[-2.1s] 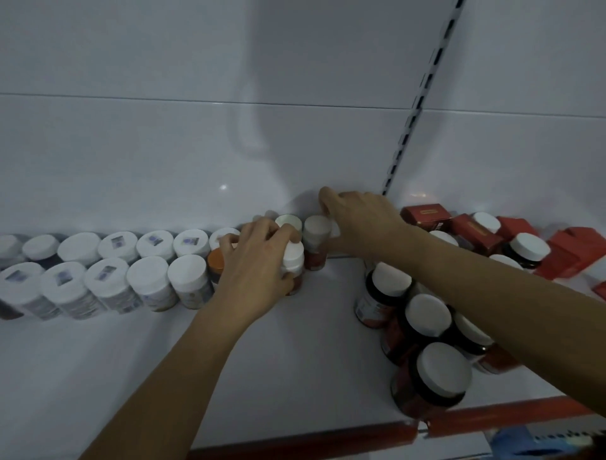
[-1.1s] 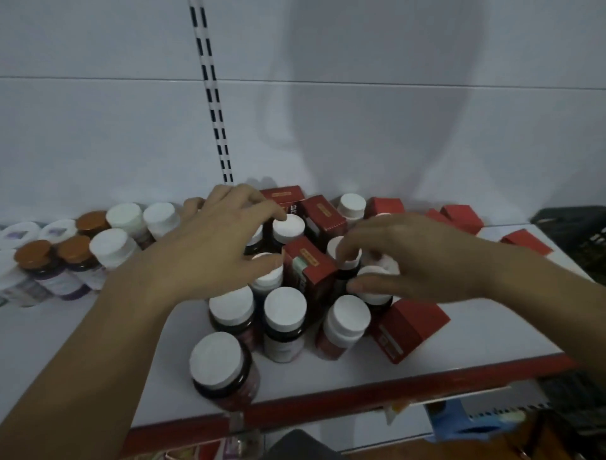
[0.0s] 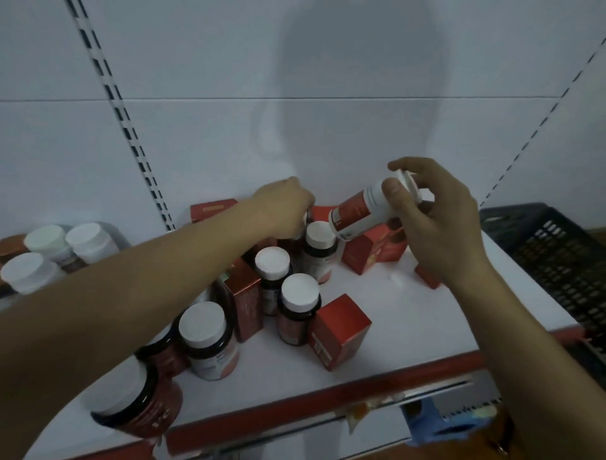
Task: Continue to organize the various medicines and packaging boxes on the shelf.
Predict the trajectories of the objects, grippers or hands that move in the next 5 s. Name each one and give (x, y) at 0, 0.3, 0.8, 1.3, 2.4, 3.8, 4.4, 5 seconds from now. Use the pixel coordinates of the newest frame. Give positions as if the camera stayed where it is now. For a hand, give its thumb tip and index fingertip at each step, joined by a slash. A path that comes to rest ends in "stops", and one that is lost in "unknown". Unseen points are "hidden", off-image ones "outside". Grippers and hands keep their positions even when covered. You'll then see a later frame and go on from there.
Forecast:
small white bottle with red label: (372, 207) (364, 194) (144, 181) (120, 246) (125, 232) stops
small white bottle with red label: (293, 205) (296, 196) (24, 195) (68, 273) (73, 280) (66, 281) stops
dark bottle with pink-white label: (175, 256) (175, 256) (175, 256) hidden (130, 269) (113, 276) (129, 271) (132, 270)
dark bottle with white cap: (220, 245) (220, 245) (220, 245) hidden hidden (165, 249) (127, 246) (119, 242)
left hand: (301, 227)/(304, 209) (295, 192)/(294, 168) (9, 177)/(11, 147) (73, 271)/(85, 232) (77, 288)/(91, 248) (93, 239)/(130, 221) (98, 248)/(131, 236) (100, 250)/(129, 240)
right hand: (390, 179)/(391, 166) (373, 176)/(382, 156) (154, 185)/(151, 147) (124, 248)/(101, 223) (143, 265)/(108, 252) (189, 256)/(199, 234) (175, 255)/(177, 233) (173, 239)/(165, 219)

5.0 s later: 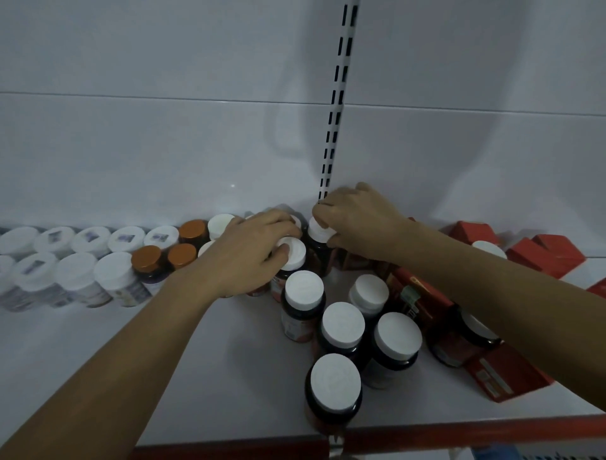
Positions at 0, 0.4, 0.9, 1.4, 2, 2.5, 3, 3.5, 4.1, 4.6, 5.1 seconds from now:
small white bottle with red label: (368, 296) (368, 296) (336, 262) (332, 275) (332, 275) (332, 275) (332, 275) (332, 275) (330, 272) (327, 273) (307, 274)
dark bottle with pink-white label: (289, 265) (289, 276) (289, 276) (289, 276) (289, 276) (289, 276) (289, 276) (289, 276) (289, 276) (290, 275) (250, 215)
dark bottle with white cap: (319, 243) (326, 231) stops
dark bottle with pink-white label: (302, 305) (302, 305) (301, 288) (323, 217) (379, 218) (411, 225) (375, 238) (358, 247) (356, 229) stops
dark bottle with pink-white label: (445, 289) (445, 289) (445, 289) (445, 289) (445, 289) (445, 289) (445, 289) (432, 259) (371, 275) (363, 279) (361, 280)
tall dark red box: (362, 224) (362, 224) (362, 224) (371, 240) (425, 236) (466, 233) hidden hidden (462, 225) stops
tall dark red box: (417, 235) (417, 235) (417, 235) hidden hidden (480, 266) (468, 290) (468, 290) (468, 290) hidden hidden
left hand: (286, 246)/(300, 238) (303, 288)/(321, 259) (305, 287)/(323, 258) (320, 204)/(327, 166) (376, 206)/(387, 173) (416, 214)/(427, 185) (393, 236)/(392, 212) (372, 242)/(358, 216) (324, 273)/(334, 253) (297, 277)/(316, 250) (242, 205)/(251, 168)
right hand: (331, 240)/(328, 220) (349, 274)/(339, 254) (338, 274)/(324, 248) (370, 252)/(359, 205) (389, 240)/(387, 216) (482, 228)/(479, 207) (485, 270)/(444, 255) (440, 266)/(425, 244) (382, 266)/(362, 254) (352, 243)/(339, 231) (302, 278)/(291, 236)

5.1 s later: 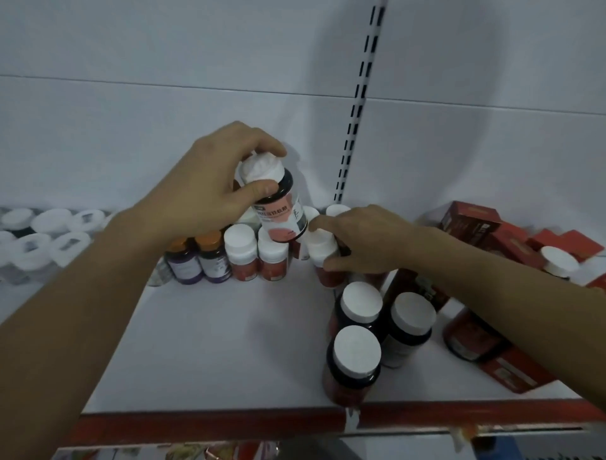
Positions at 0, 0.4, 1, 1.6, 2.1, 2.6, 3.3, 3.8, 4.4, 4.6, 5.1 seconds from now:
small white bottle with red label: (325, 257) (305, 251) stops
dark bottle with pink-white label: (276, 198) (239, 174) (331, 203) (337, 261) stops
dark bottle with red label: (357, 306) (357, 306) (357, 306) (357, 306) (357, 306) (357, 306) (357, 306) (357, 306) (350, 233) (357, 189) (391, 188)
dark bottle with pink-white label: (406, 328) (406, 328) (406, 328) (406, 328) (406, 328) (406, 328) (406, 328) (406, 328) (425, 232) (438, 183) (398, 232)
left hand: (272, 185)/(282, 151) (226, 157)/(225, 121) (328, 188)/(336, 157) (350, 256)/(362, 227) (345, 266)/(352, 234) (345, 268)/(347, 226) (345, 270)/(344, 213) (359, 272)/(354, 254) (371, 201)/(366, 175) (357, 144)/(368, 139) (416, 160)/(403, 147)
right hand: (321, 260)/(310, 222) (310, 252)/(304, 220) (353, 247)/(356, 220) (371, 258)/(366, 229) (372, 258)/(378, 231) (370, 208)/(388, 202) (370, 238)/(385, 200) (393, 263)/(384, 233) (462, 195)/(432, 163) (467, 166)/(446, 147) (418, 232)/(402, 203)

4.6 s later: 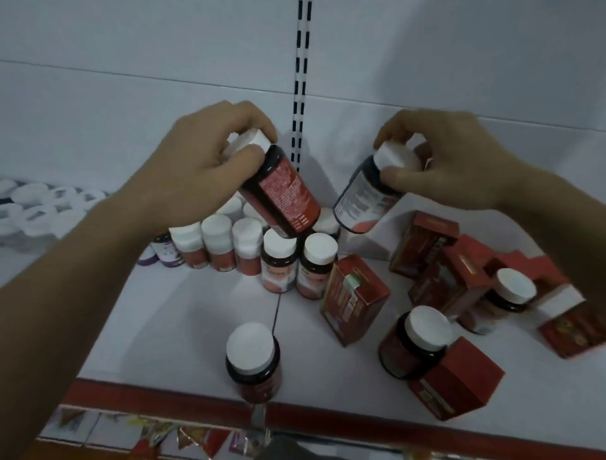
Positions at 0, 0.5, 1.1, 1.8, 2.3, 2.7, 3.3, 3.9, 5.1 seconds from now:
dark bottle with red label: (275, 186) (313, 188) (370, 257) (381, 263) (373, 268) stops
dark bottle with pink-white label: (375, 188) (359, 237) (362, 227) stops
dark bottle with red label: (253, 361) (253, 361) (253, 361) (253, 361) (268, 346) (314, 308) (311, 309) (321, 319) (396, 276)
dark bottle with red label: (416, 342) (416, 342) (416, 342) (416, 342) (413, 344) (400, 279) (393, 251) (417, 252) (417, 252)
tall dark red box with green seal: (354, 299) (354, 299) (354, 299) (354, 299) (354, 299) (354, 299) (354, 299) (424, 293) (450, 305)
tall dark red box: (423, 243) (423, 243) (430, 253) (436, 228) stops
left hand: (256, 139)/(275, 135) (320, 160)/(321, 146) (381, 250)/(379, 235) (371, 281)/(345, 240) (290, 355)/(286, 313) (336, 327)/(323, 273) (336, 336)/(310, 284) (339, 354)/(319, 294) (366, 324)/(368, 305)
right hand: (387, 171)/(377, 150) (369, 238)/(357, 207) (427, 261)/(416, 251) (394, 259)/(381, 245) (420, 355)/(403, 311) (405, 273)/(394, 247) (393, 240)/(395, 207) (422, 282)/(445, 268) (428, 230)/(401, 206)

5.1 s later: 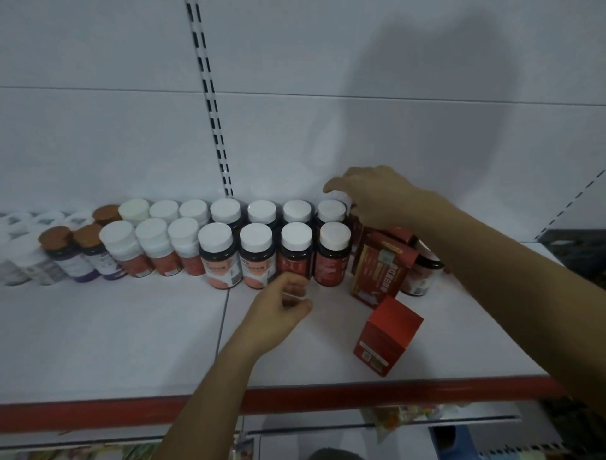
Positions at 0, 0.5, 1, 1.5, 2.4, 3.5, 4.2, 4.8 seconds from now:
dark bottle with pink-white label: (220, 255) (220, 255) (220, 255) (220, 255) (238, 257) stops
dark bottle with red label: (332, 254) (332, 254) (330, 254) (329, 255) (342, 255) (341, 241) stops
dark bottle with pink-white label: (421, 271) (421, 271) (421, 271) (421, 271) (421, 271) (443, 266) (483, 181) (398, 190)
tall dark red box: (365, 206) (365, 206) (365, 206) (365, 206) (365, 206) (365, 206) (380, 206) (330, 188)
small bright red box: (388, 336) (388, 336) (388, 336) (388, 336) (388, 336) (379, 304) (372, 304) (372, 304)
left hand: (309, 302)/(309, 285) (305, 299)/(304, 280) (306, 298)/(306, 281) (223, 269)/(204, 256) (261, 298)/(208, 281) (398, 303)/(386, 267) (395, 208)/(371, 190) (336, 140)/(304, 112)
right hand: (354, 207)/(328, 189) (332, 217)/(316, 200) (337, 253)/(315, 225) (320, 251)/(308, 226) (339, 235)/(323, 208) (442, 258)/(421, 222) (483, 158)/(487, 142) (393, 187)/(387, 166)

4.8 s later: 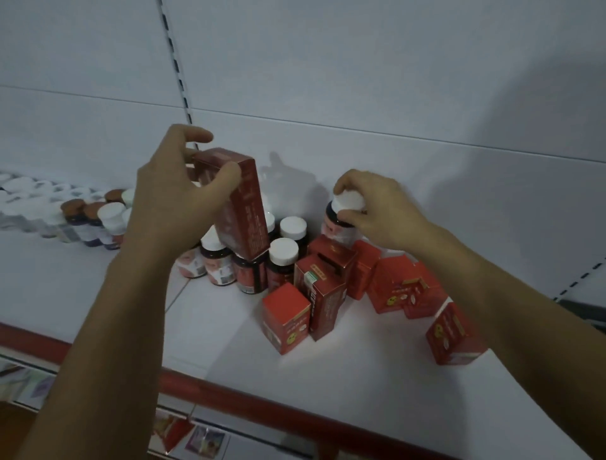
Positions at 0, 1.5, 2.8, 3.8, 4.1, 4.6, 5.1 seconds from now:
dark bottle with pink-white label: (191, 263) (191, 263) (191, 263) (184, 248) (183, 247) (202, 251) (236, 251)
dark bottle with white cap: (202, 214) (202, 214) (202, 214) (201, 212) (202, 214) (211, 217) (251, 223)
dark bottle with pink-white label: (219, 259) (219, 259) (219, 259) (219, 259) (219, 259) (235, 250) (271, 260)
dark bottle with red label: (250, 273) (250, 273) (250, 273) (250, 273) (250, 273) (265, 253) (295, 272)
dark bottle with red label: (282, 261) (282, 261) (282, 261) (282, 261) (282, 261) (286, 276) (325, 271)
dark bottle with pink-white label: (343, 218) (320, 240) (320, 240) hidden hidden hidden hidden
tall dark red box with green seal: (320, 296) (328, 304) (340, 314) stops
tall dark red box: (234, 203) (225, 280) stops
tall dark red box: (333, 258) (399, 314) (392, 332) stops
small bright red box: (363, 267) (363, 267) (358, 254) hidden hidden hidden hidden
left hand: (231, 161)/(214, 133) (331, 303)/(329, 273) (300, 306)/(334, 258) (183, 250)/(183, 229) (184, 253)/(184, 227) (212, 267)/(202, 229) (224, 271)/(232, 236)
right hand: (340, 215)/(337, 193) (406, 319)/(418, 293) (362, 268)/(362, 252) (199, 217)/(195, 202) (209, 217)/(195, 207) (216, 215)/(201, 211) (253, 228)/(235, 212)

